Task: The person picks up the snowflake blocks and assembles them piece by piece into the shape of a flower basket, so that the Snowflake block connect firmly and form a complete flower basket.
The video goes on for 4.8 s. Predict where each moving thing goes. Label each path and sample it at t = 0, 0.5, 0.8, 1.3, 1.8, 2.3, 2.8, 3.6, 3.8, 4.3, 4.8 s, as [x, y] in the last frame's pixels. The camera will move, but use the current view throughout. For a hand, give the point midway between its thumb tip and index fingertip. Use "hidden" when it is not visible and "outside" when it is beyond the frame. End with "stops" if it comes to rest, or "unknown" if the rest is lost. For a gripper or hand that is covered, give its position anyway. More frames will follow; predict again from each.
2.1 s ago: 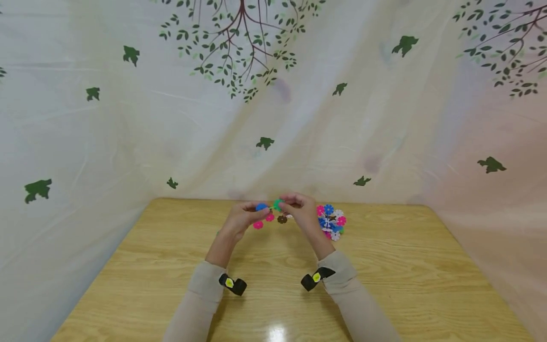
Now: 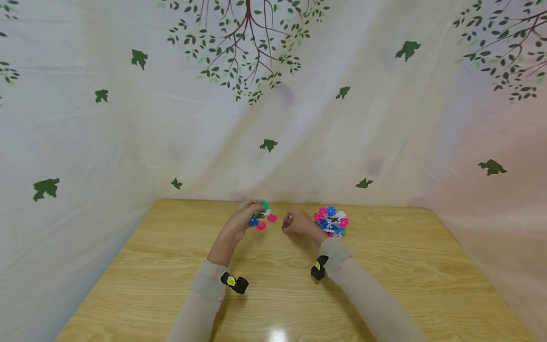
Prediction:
snowflake block chain with blue end: [257, 216] [259, 217] [261, 218] [262, 219] [264, 218] [263, 219] [262, 219] [247, 213] [247, 213] [251, 215] [255, 217]
green snowflake block: [264, 205] [264, 205] [266, 207] [268, 208] [270, 207] [269, 207] [268, 207] [249, 202] [249, 201] [254, 202] [258, 204]
brown snowflake block: [285, 223] [277, 205] [275, 205] [277, 206] [278, 206] [277, 207] [276, 207] [260, 201] [259, 201] [265, 202] [270, 205]
pink snowflake block: [262, 226] [262, 226] [262, 226] hidden hidden hidden hidden [260, 226] [265, 230] [279, 211] [279, 205]
right hand: [286, 227] [278, 203] [276, 202] [278, 204] [279, 203] [276, 205] [275, 205] [260, 228] [265, 231] [278, 210] [279, 199]

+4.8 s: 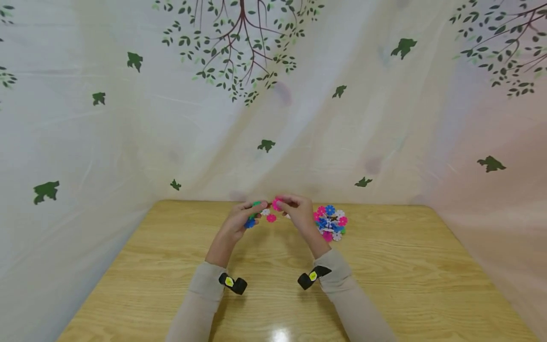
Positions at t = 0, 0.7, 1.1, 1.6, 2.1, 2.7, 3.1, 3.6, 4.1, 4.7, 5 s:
green snowflake block: [256, 203] [261, 208] [250, 205] hidden hidden [251, 216] [253, 219] [255, 224] [253, 223] [244, 219] [243, 220]
pink snowflake block: [277, 204] [278, 207] [269, 204] [265, 203] [266, 203] [266, 204] [264, 206] [264, 207] [264, 208] [251, 200] [251, 201]
white snowflake block: [288, 217] [288, 217] [288, 217] [289, 216] [287, 221] [282, 225] [278, 203] [273, 205] [272, 207] [260, 200] [260, 200]
right hand: [277, 199] [277, 204] [280, 203] [289, 213] [287, 221] [283, 223] [280, 199] [274, 202] [271, 204] [271, 218] [271, 220]

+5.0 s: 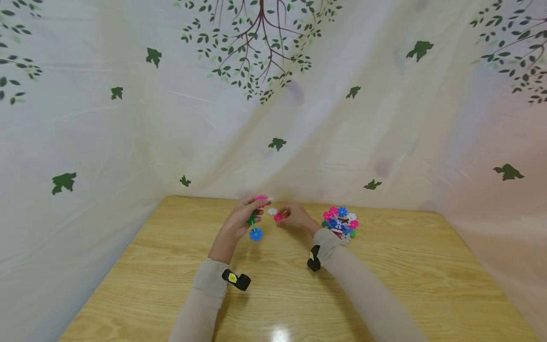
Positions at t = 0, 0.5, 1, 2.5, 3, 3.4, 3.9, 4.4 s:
snowflake block chain with blue end: [254, 218] [255, 219] [257, 219] [245, 219] [223, 213] [222, 214] [235, 217] [251, 226]
green snowflake block: [252, 218] [253, 219] [256, 220] [243, 220] [221, 215] [219, 217] [232, 220] [248, 228]
pink snowflake block: [261, 199] [263, 200] [266, 200] [254, 202] [230, 198] [228, 198] [242, 201] [259, 208]
white snowflake block: [270, 199] [271, 200] [275, 202] [262, 203] [238, 197] [236, 196] [250, 199] hidden
pink snowflake block: [279, 218] [281, 224] [286, 202] [270, 203] [246, 196] [244, 195] [257, 198] [275, 208]
green snowflake block: [232, 231] [232, 231] [232, 231] [232, 231] [232, 231] [232, 231] [254, 244] [286, 222]
left hand: [268, 200] [270, 200] [272, 201] [264, 203] [240, 197] [238, 197] [253, 200] [274, 208]
right hand: [279, 219] [282, 224] [288, 198] [275, 199] [245, 230] [235, 233] [255, 244] [286, 219]

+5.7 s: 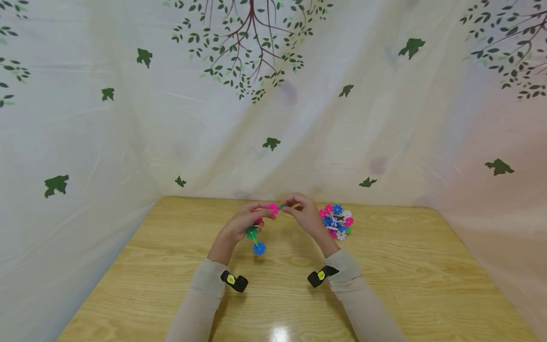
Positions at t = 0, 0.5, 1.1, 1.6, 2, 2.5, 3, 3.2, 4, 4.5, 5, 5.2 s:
snowflake block chain with blue end: [255, 229] [257, 230] [257, 232] [241, 221] [239, 220] [240, 222] [241, 222] [240, 222] [248, 226] stops
green snowflake block: [252, 233] [254, 236] [254, 238] [238, 228] [236, 228] [237, 231] [237, 231] [238, 231] [245, 235] stops
pink snowflake block: [258, 223] [260, 223] [260, 224] [242, 212] [240, 212] [240, 214] [241, 214] [241, 214] [250, 219] stops
pink snowflake block: [273, 209] [273, 211] [272, 212] [253, 200] [252, 200] [252, 202] [252, 203] [253, 203] [262, 207] [268, 212] [268, 208] [265, 207]
green snowflake block: [283, 206] [283, 208] [280, 209] [260, 194] [258, 193] [258, 196] [259, 196] [259, 196] [267, 200] [274, 207] [276, 202] [273, 202]
white snowflake block: [267, 209] [267, 209] [267, 209] [267, 209] [267, 209] [266, 213] [271, 220] [273, 221] [284, 214] [286, 200] [278, 207] [282, 203]
left hand: [275, 210] [275, 212] [275, 212] [256, 202] [253, 201] [254, 203] [255, 203] [255, 204] [267, 204] [274, 209] [273, 206] [271, 205]
right hand: [283, 205] [283, 205] [279, 206] [272, 203] [267, 206] [268, 212] [272, 220] [274, 221] [286, 210] [289, 197] [282, 202] [284, 199]

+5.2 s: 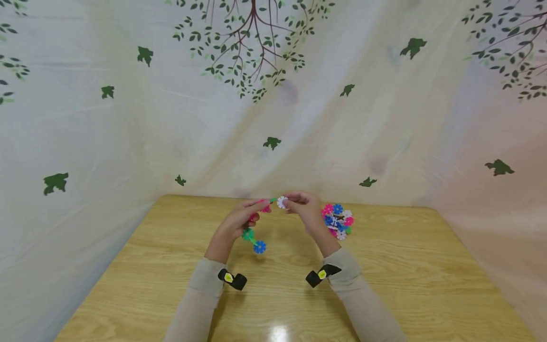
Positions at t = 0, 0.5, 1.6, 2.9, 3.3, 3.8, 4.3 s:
snowflake block chain with blue end: [251, 225] [254, 225] [257, 218] [277, 188] [294, 183] [329, 180] [336, 184]
green snowflake block: [247, 235] [250, 236] [252, 226] [263, 194] [276, 184] [311, 180] [319, 186]
brown snowflake block: hidden hidden hidden [267, 186] [284, 179] [320, 177] [327, 182]
pink snowflake block: [253, 219] [256, 220] [258, 213] [275, 182] [292, 176] [328, 173] [335, 179]
white snowflake block: hidden hidden hidden [284, 182] [300, 179] [337, 178] [343, 183]
pink snowflake block: [265, 206] [267, 206] [273, 202] [292, 183] [309, 181] [345, 183] [351, 187]
green snowflake block: [273, 200] [276, 202] [285, 200] [302, 185] [318, 185] [353, 189] [358, 194]
white snowflake block: [282, 202] [282, 201] [289, 198] [310, 187] [326, 187] [360, 194] [364, 198]
left hand: [271, 204] [274, 203] [271, 200] [270, 196] [276, 194] [309, 192] [319, 200]
right hand: [284, 198] [285, 196] [291, 195] [312, 183] [327, 185] [357, 191] [362, 196]

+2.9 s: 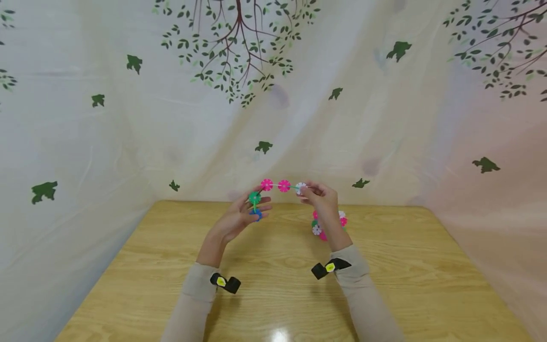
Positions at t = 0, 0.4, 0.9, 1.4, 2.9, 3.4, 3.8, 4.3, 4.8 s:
snowflake block chain with blue end: [268, 191] [285, 185] [320, 181] [328, 186] [330, 201] stops
green snowflake block: [255, 198] [268, 187] [302, 183] [311, 188] [314, 201] stops
brown snowflake block: [259, 189] [276, 182] [311, 179] [319, 184] [322, 199] stops
pink snowflake block: [267, 185] [284, 179] [319, 175] [327, 181] [331, 198] stops
white snowflake block: [275, 185] [292, 182] [327, 180] [335, 184] [337, 203] stops
pink snowflake block: [284, 186] [300, 184] [336, 184] [342, 189] [343, 207] stops
green snowflake block: [293, 187] [310, 187] [344, 191] [349, 195] [349, 214] stops
white snowflake block: [301, 189] [317, 189] [350, 195] [355, 199] [354, 216] [354, 218] [352, 216] stops
left hand: [262, 200] [268, 197] [300, 194] [312, 203] [310, 212] stops
right hand: [304, 185] [318, 187] [348, 192] [353, 198] [354, 215] stops

